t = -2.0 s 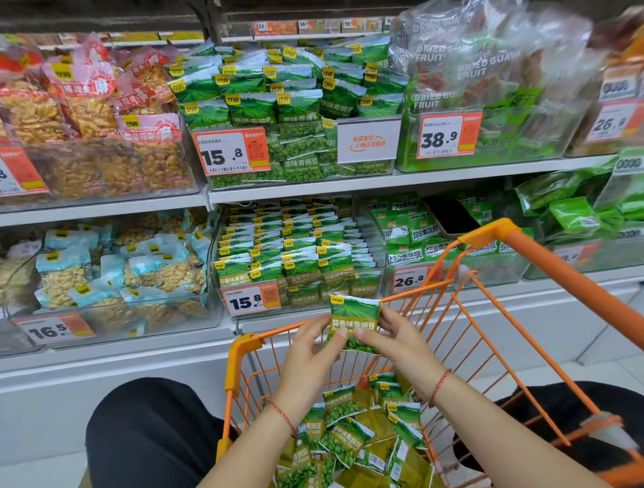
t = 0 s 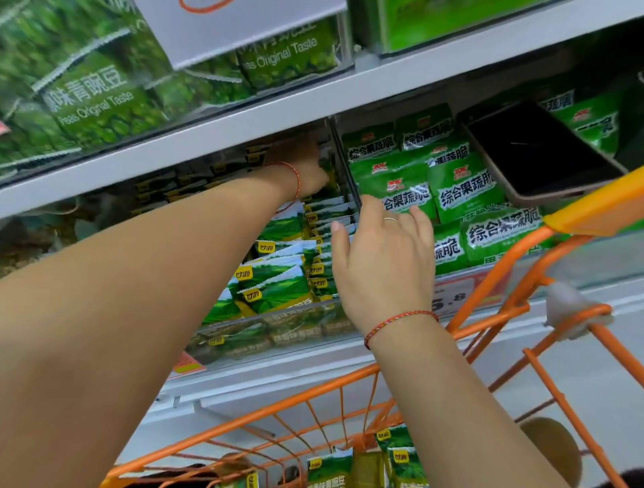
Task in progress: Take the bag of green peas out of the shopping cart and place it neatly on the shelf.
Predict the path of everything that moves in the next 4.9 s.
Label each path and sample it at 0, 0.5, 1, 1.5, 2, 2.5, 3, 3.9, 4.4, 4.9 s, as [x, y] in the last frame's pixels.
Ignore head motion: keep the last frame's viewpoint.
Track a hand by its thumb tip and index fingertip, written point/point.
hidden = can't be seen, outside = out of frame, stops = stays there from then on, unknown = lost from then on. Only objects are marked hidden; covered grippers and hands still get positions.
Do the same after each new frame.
bunch of green pea packets: hidden [329, 174] [315, 174] stops
right hand: [338, 219]/[364, 207] [338, 234]/[367, 208] [339, 223]/[365, 187] [207, 444]/[266, 430] outside outside/[352, 484] outside/[377, 482] outside/[333, 452] outside outside

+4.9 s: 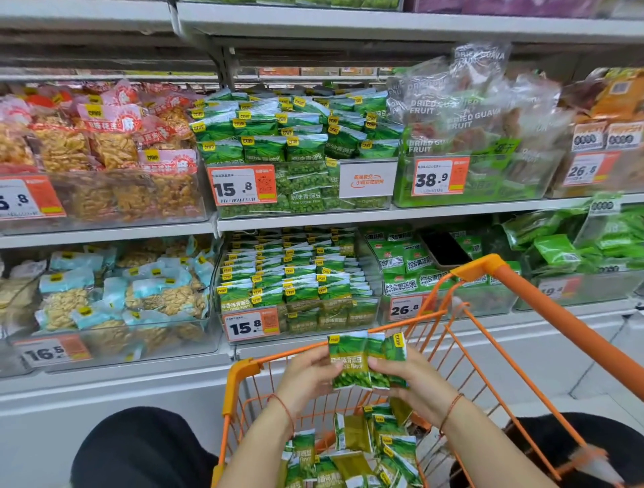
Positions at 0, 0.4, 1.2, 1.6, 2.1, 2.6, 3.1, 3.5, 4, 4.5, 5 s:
bunch of green pea packets: [366, 360] [357, 348] [357, 358] [358, 357] [352, 281] [353, 237] [361, 246] [360, 246] [357, 248] stops
left hand: [344, 364]/[343, 352] [335, 355]/[332, 335] [354, 371]/[346, 346] [354, 346]/[338, 312] [362, 299]/[359, 282] [353, 240]/[332, 227] [352, 257]/[349, 231] [360, 252]/[347, 221] [347, 256]/[347, 236] [340, 237]/[331, 237] [348, 268]/[353, 265]
right hand: [363, 365]/[365, 348] [375, 354]/[383, 338] [344, 370]/[355, 353] [351, 347]/[361, 326] [344, 276]/[345, 270] [365, 266]/[376, 255] [366, 270]/[375, 254] [366, 268]/[375, 250] stops

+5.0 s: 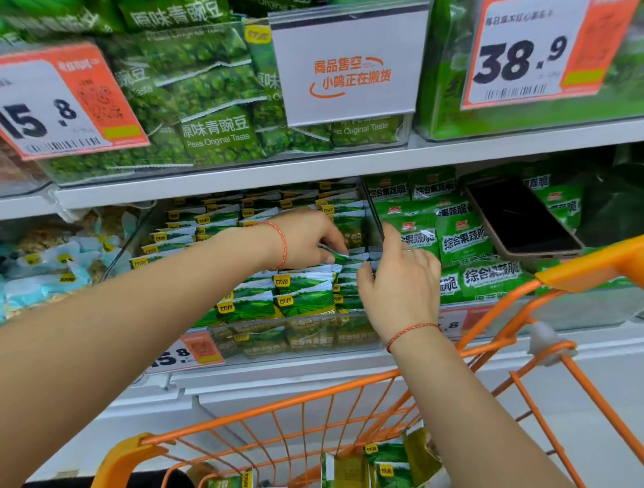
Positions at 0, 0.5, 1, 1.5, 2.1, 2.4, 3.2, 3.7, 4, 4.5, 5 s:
left hand: [338, 253]/[349, 247] [333, 260]/[314, 260] [329, 229]/[338, 231] [301, 250]/[304, 255] [312, 248]/[314, 251] [318, 274]/[316, 272] [311, 274]/[314, 269] [307, 287]/[308, 288] [307, 279]/[304, 276] [310, 283]/[319, 282] [295, 251]/[302, 261]

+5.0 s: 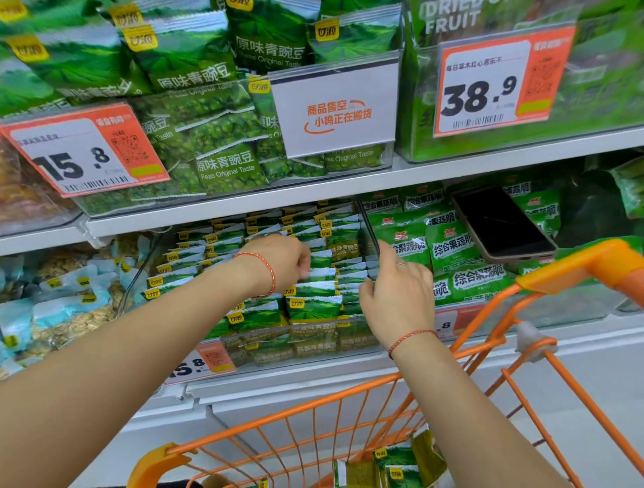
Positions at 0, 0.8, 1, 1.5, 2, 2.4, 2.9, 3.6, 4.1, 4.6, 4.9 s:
bunch of green pea packets: hidden hidden hidden hidden hidden hidden outside [270, 463] outside [286, 449] [286, 466]
left hand: [298, 264]/[305, 272] [300, 262]/[308, 262] [302, 260]/[307, 258] [290, 250]/[298, 242] outside outside outside [276, 468]/[284, 445] outside/[281, 465] [202, 418]/[238, 400] [235, 443]/[272, 432]
right hand: [369, 271]/[382, 233] [338, 232]/[325, 272] [344, 236]/[332, 267] [325, 257]/[329, 266] [313, 422]/[328, 458] outside outside outside outside/[321, 425] [397, 438]/[393, 449] [349, 474]/[347, 476]

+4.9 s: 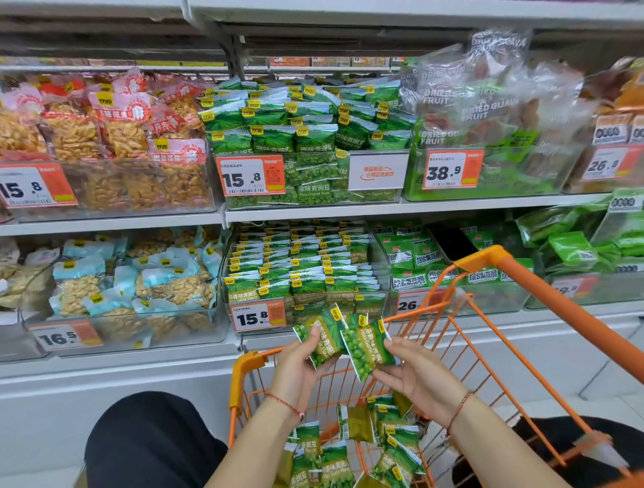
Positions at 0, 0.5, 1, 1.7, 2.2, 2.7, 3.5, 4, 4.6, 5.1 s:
bunch of green pea packets: [345, 341] [346, 340] [363, 355] [367, 356] [362, 373] [351, 351] [363, 360] [366, 339] [356, 248] [362, 244]
left hand: [321, 325]/[335, 328] [312, 323]/[318, 321] [365, 362]/[355, 336] [359, 374]/[360, 351] [367, 355]/[361, 351] [361, 362]/[356, 346] [376, 366]/[371, 324] [375, 350]/[378, 333] [370, 260]/[348, 233] [365, 253]/[355, 229]
right hand: [378, 344]/[377, 345] [389, 339]/[386, 341] [383, 336]/[379, 340] [384, 334]/[377, 336] [371, 348]/[373, 353] [367, 343]/[369, 326] [353, 351]/[356, 358] [359, 326]/[365, 318] [384, 265]/[399, 250] [381, 284]/[392, 266]

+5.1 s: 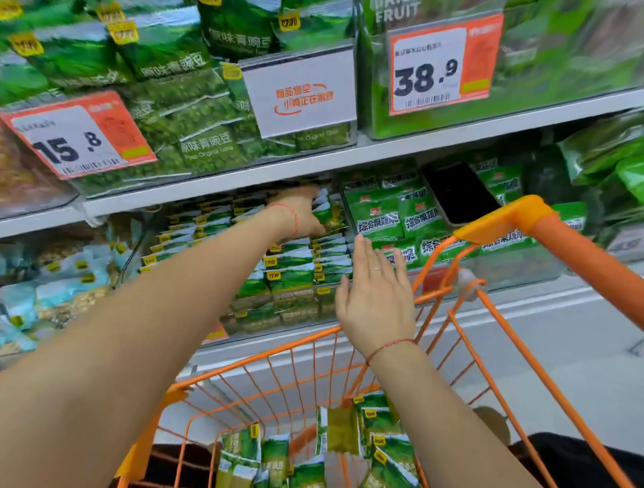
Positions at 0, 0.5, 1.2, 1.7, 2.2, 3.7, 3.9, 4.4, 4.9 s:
bunch of green pea packets: [326, 211] [330, 221] [330, 228] stops
bunch of green pea packets: hidden hidden hidden hidden outside [302, 367] [303, 380] [294, 414] [304, 385]
left hand: [329, 225]/[315, 190] [331, 234]/[318, 188] [332, 236]/[322, 198] outside outside [247, 365]/[264, 337] [255, 367]/[270, 347] [280, 379]/[287, 370] [275, 371]/[259, 338]
right hand: [347, 275]/[366, 242] [350, 277]/[366, 241] [357, 271]/[366, 242] [370, 453]/[386, 448] outside/[399, 466] [331, 375]/[335, 371] [337, 369]/[340, 361] [298, 383]/[295, 385] [295, 404]/[342, 344]

